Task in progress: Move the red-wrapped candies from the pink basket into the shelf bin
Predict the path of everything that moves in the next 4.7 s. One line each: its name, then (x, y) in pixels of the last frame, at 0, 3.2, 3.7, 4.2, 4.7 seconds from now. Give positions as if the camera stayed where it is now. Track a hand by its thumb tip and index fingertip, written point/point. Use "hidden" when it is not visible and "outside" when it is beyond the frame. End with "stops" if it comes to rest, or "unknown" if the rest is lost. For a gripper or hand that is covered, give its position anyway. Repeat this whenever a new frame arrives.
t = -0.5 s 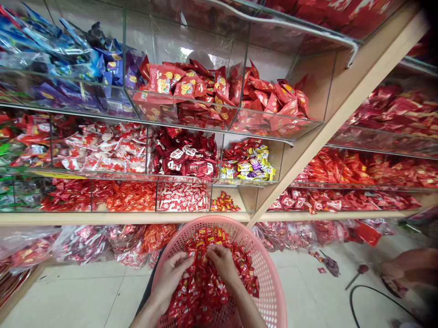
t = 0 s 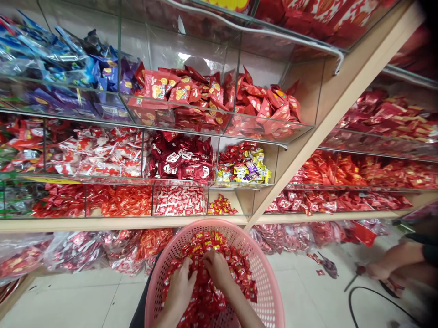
small red-wrapped candy: hidden (228, 153) (210, 226) (209, 232) (221, 249)
small red-wrapped candy: hidden hidden (200, 224) (186, 230) (170, 261)
left hand: (192, 270)/(194, 263) (190, 261)/(192, 269) (206, 228)/(205, 229) (190, 234)/(188, 239) (175, 262)/(172, 267)
right hand: (208, 261)/(201, 262) (229, 160)/(229, 157) (205, 234)/(204, 226) (212, 236)/(211, 239) (216, 253)/(218, 254)

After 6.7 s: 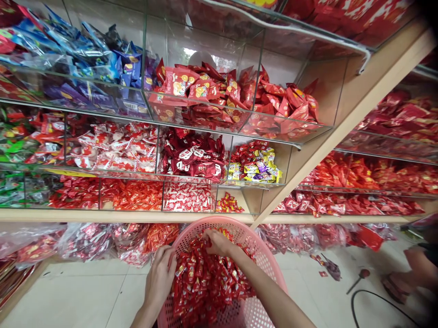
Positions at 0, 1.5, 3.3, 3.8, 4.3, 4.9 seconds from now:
red and yellow wrapped candy: hidden hidden hidden hidden (211, 238) (220, 231)
right hand: (209, 250)/(204, 240) (227, 176)/(224, 172) (225, 173)/(222, 165) (225, 168)/(223, 165) (236, 154)/(239, 163) (221, 224)/(229, 234)

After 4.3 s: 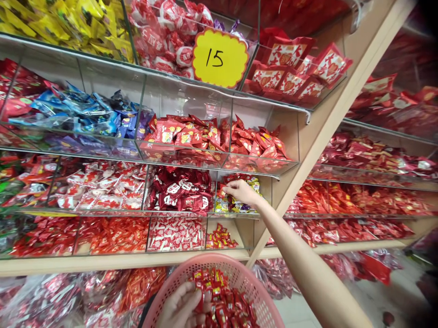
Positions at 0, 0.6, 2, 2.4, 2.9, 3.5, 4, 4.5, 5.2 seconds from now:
red and yellow wrapped candy: (199, 286) (208, 276) (203, 275) (200, 280) (200, 284) (197, 290) (213, 293) hidden hidden
left hand: (202, 290)/(202, 289) (207, 281)/(206, 274) (204, 292)/(204, 274) (201, 289)/(200, 279) (202, 295)/(198, 282) (199, 297)/(194, 284) (215, 298)/(212, 290) (238, 303)/(238, 302) (234, 291)/(234, 287)
right hand: (223, 187)/(227, 196) (208, 267)/(218, 280) (219, 211)/(213, 204) (217, 205)/(217, 203) (214, 214)/(212, 205) (219, 201)/(221, 205) (254, 301)/(261, 325) unknown

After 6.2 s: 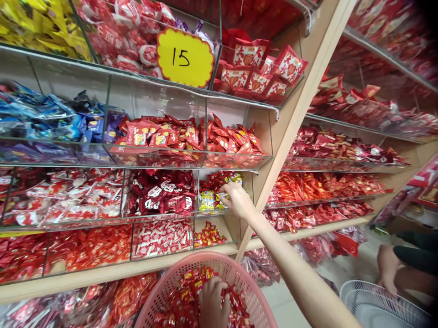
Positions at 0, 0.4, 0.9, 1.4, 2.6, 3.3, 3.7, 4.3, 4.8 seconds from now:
small red-wrapped candy: hidden hidden hidden (223, 182) (213, 254) (206, 271) (209, 277) hidden hidden
left hand: (225, 294)/(229, 290) (218, 291)/(222, 286) (217, 283)/(222, 277) (222, 276)/(227, 273) (209, 259)/(210, 256) (200, 273)/(198, 274) (206, 283)/(204, 285) (209, 306)/(207, 311) (209, 310)/(211, 300)
right hand: (222, 199)/(221, 194) (215, 193)/(212, 191) (218, 190)/(215, 189) (221, 180)/(222, 180) (217, 254)/(214, 253) (214, 272)/(208, 270) (212, 282)/(209, 274) (233, 297)/(234, 292) (220, 308)/(214, 303)

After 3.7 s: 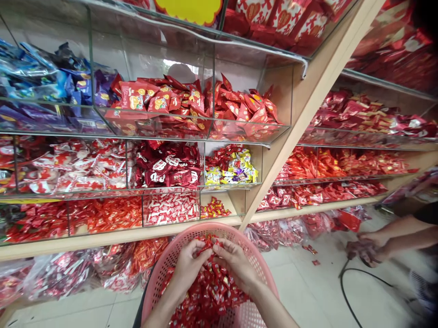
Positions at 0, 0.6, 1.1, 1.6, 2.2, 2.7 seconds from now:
left hand: (212, 248)/(210, 249) (214, 265)/(212, 268) (214, 267)/(216, 260) (214, 270)/(215, 263) (209, 259)/(211, 256) (175, 258)/(175, 254)
right hand: (217, 247)/(214, 241) (235, 259)/(236, 255) (224, 266)/(218, 262) (222, 264)/(219, 263) (233, 254)/(236, 260) (240, 254)/(236, 253)

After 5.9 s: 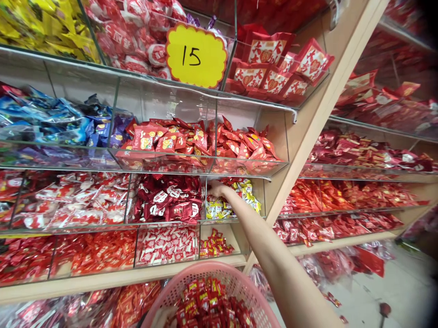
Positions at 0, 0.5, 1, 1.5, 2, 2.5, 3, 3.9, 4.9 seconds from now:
square red-wrapped candy: hidden hidden (228, 194) (222, 284) (220, 288) (213, 293) (208, 300) (218, 298) hidden
red and yellow wrapped candy: hidden hidden hidden hidden (202, 300) (198, 295) (194, 294) hidden hidden
right hand: (198, 196)/(202, 190) (205, 185)/(205, 183) (226, 193)/(224, 189) (230, 280)/(227, 281) (227, 292)/(227, 282) (217, 292)/(215, 280) (214, 293)/(206, 290) (224, 298)/(218, 292) (231, 325)/(224, 305)

